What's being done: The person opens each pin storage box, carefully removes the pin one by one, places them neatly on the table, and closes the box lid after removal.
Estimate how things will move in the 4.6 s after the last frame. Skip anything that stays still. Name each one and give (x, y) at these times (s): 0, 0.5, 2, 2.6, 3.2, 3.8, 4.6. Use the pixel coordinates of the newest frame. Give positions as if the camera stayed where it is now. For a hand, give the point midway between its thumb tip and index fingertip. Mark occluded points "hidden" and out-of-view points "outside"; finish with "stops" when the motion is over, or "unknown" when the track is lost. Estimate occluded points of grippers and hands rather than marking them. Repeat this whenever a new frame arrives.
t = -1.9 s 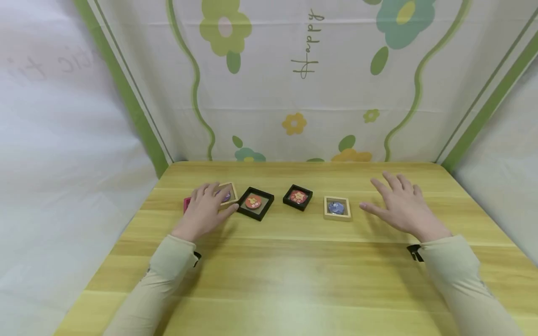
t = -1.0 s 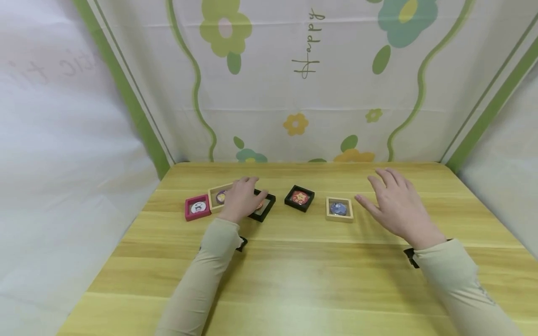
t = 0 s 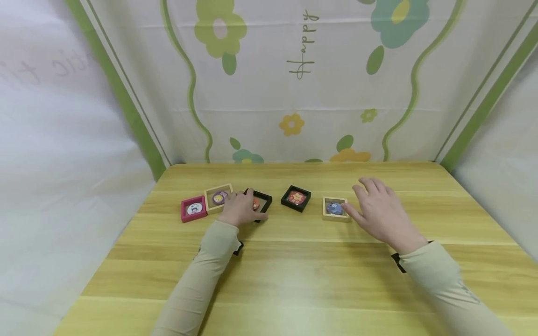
large black hinged pin box: (256, 204) (256, 204) (293, 189) (306, 205) stops
round orange thumbs-up pin: (255, 203) (255, 203) (284, 189) (300, 203) (300, 204) (300, 204) (301, 208)
left hand: (259, 203) (259, 204) (294, 188) (309, 205) (310, 206) (310, 206) (310, 212)
right hand: (351, 199) (349, 202) (322, 212) (315, 221) stops

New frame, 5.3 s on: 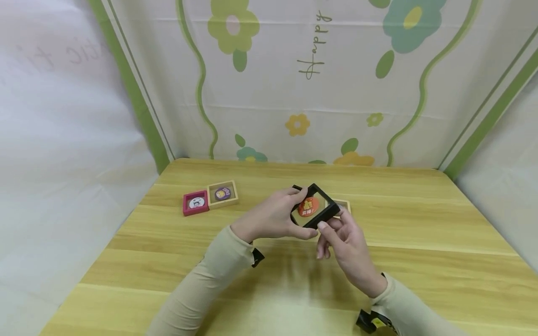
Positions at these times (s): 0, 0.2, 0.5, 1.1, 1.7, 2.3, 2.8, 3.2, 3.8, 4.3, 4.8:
large black hinged pin box: (314, 207) (313, 207) (310, 208) (303, 208) (303, 210) (302, 212) (302, 215) (306, 209) (319, 197) stops
round orange thumbs-up pin: (308, 206) (306, 206) (304, 207) (297, 206) (297, 208) (297, 211) (296, 213) (303, 207) (315, 195) (316, 192) (313, 189)
left hand: (314, 211) (313, 211) (309, 209) (302, 211) (302, 215) (302, 219) (301, 217) (306, 210) (311, 192) (311, 188) (308, 184)
right hand: (320, 218) (319, 217) (318, 219) (320, 218) (322, 213) (320, 217) (318, 225) (322, 222) (333, 210) (336, 207) (334, 212)

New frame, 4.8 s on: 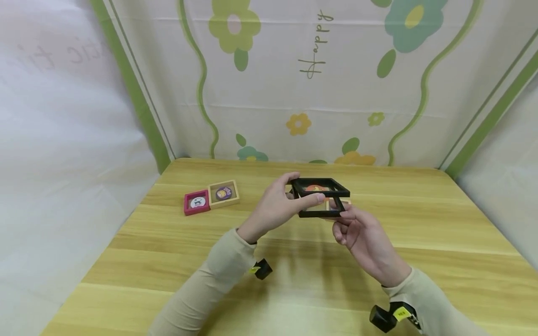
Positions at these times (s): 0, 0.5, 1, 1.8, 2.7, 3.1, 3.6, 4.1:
large black hinged pin box: (320, 198) (316, 198) (313, 198) (310, 201) (307, 202) (318, 210) (321, 214) (320, 215)
round orange thumbs-up pin: (315, 189) (314, 196) (309, 198) (308, 201) (307, 206) (316, 213) (319, 218) (319, 219)
left hand: (310, 183) (305, 176) (303, 178) (302, 180) (299, 183) (310, 191) (317, 194) (318, 195)
right hand: (336, 211) (333, 215) (329, 218) (326, 217) (337, 206) (331, 217) (325, 219) (323, 221)

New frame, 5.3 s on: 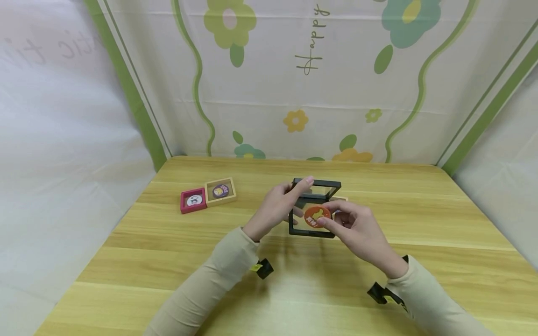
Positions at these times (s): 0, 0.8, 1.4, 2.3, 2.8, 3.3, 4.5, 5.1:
large black hinged pin box: (314, 208) (305, 207) (304, 205) (303, 205) (304, 205) (304, 205) (286, 194) (267, 188)
round orange thumbs-up pin: (317, 217) (336, 211) (355, 205) (362, 229) stops
left hand: (311, 186) (305, 187) (305, 186) (303, 186) (303, 186) (303, 186) (282, 173) (264, 172)
right hand: (320, 219) (338, 210) (353, 206) (359, 226) (360, 230) (361, 229) (357, 220) (354, 215)

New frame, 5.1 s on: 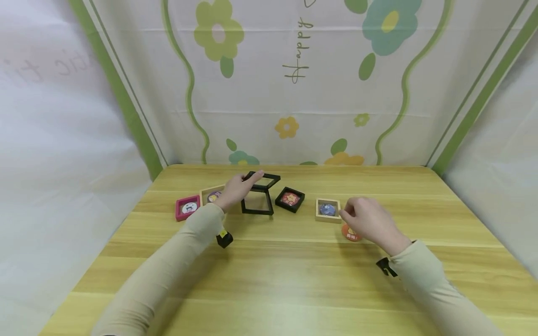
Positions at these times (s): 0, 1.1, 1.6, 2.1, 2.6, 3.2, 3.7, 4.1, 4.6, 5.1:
left hand: (256, 178) (251, 181) (252, 181) (252, 185) (254, 195) (255, 203) (253, 209) stops

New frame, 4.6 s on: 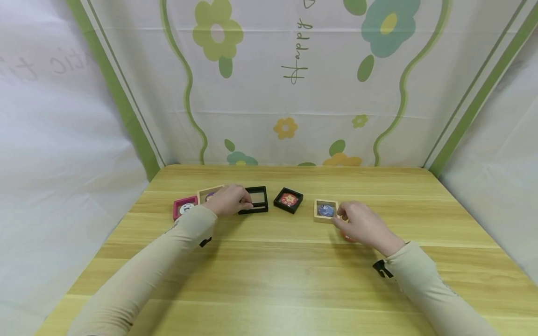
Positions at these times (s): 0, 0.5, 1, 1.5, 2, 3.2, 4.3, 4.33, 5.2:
right hand: (337, 221) (337, 222) (337, 222) (336, 223) (334, 226) (339, 213) (327, 210) stops

